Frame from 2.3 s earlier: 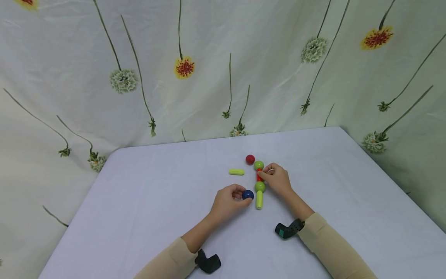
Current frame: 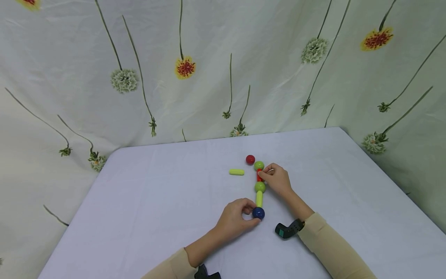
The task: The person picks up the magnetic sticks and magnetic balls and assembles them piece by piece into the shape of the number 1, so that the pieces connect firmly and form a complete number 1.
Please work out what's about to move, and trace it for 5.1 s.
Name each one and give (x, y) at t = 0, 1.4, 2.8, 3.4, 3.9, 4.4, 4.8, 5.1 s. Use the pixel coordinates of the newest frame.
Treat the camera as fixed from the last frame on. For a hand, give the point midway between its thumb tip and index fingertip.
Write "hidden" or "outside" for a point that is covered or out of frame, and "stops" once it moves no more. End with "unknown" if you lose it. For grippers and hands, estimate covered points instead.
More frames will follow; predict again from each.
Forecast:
blue magnetic ball: (259, 213) (260, 213) (263, 214) (263, 214) (263, 214) (263, 213) (264, 209) (263, 205)
yellow-green magnetic stick: (237, 172) (237, 172) (237, 172) (237, 172) (237, 172) (235, 173) (234, 178) (235, 182)
left hand: (249, 214) (250, 215) (241, 193) (230, 172) (229, 171) (226, 173) (225, 178) (226, 182)
right hand: (253, 173) (254, 186) (253, 188) (253, 187) (253, 187) (254, 186) (254, 184) (255, 180)

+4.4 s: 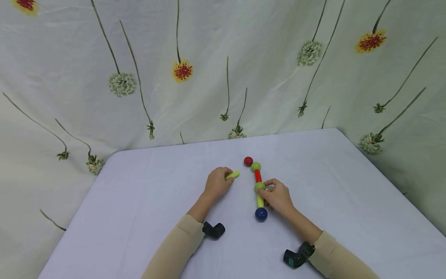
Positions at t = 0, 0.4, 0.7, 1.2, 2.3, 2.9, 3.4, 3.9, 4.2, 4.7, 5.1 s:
blue magnetic ball: (261, 214) (262, 211) (261, 206) (261, 200) stops
yellow-green magnetic stick: (233, 175) (232, 179) (233, 183) (235, 190) (247, 206) (252, 213) (258, 213) (259, 210) stops
chain of green balls with red and yellow sticks: (260, 188) (260, 184) (260, 181) (260, 176) stops
left hand: (224, 175) (224, 179) (225, 184) (227, 190) (238, 206) (245, 213) (250, 213) (251, 210) stops
right hand: (252, 188) (252, 185) (253, 182) (253, 177) stops

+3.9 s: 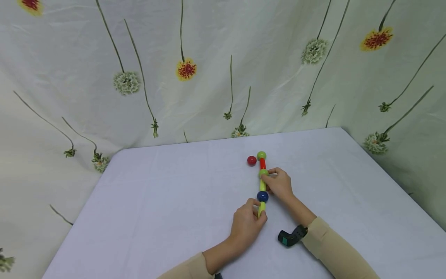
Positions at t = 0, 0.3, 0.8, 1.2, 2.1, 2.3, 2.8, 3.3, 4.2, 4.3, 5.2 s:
left hand: (254, 208) (254, 207) (256, 207) (255, 207) (256, 207) (255, 207) (255, 208) (256, 208) (239, 162) (240, 161) (245, 160)
right hand: (255, 174) (255, 174) (255, 174) (255, 174) (261, 182) (260, 185) (254, 192) stops

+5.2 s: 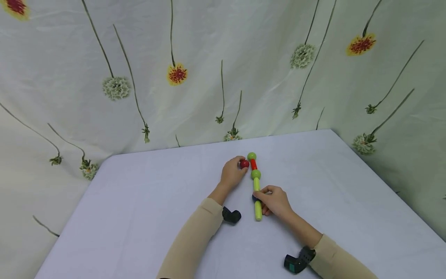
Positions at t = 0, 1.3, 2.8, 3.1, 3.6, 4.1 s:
yellow-green magnetic stick: (258, 211) (258, 210) (254, 202) stops
red magnetic ball: (244, 164) (237, 182) (248, 217) (251, 221) (252, 221) (252, 217)
left hand: (237, 163) (230, 182) (243, 218) stops

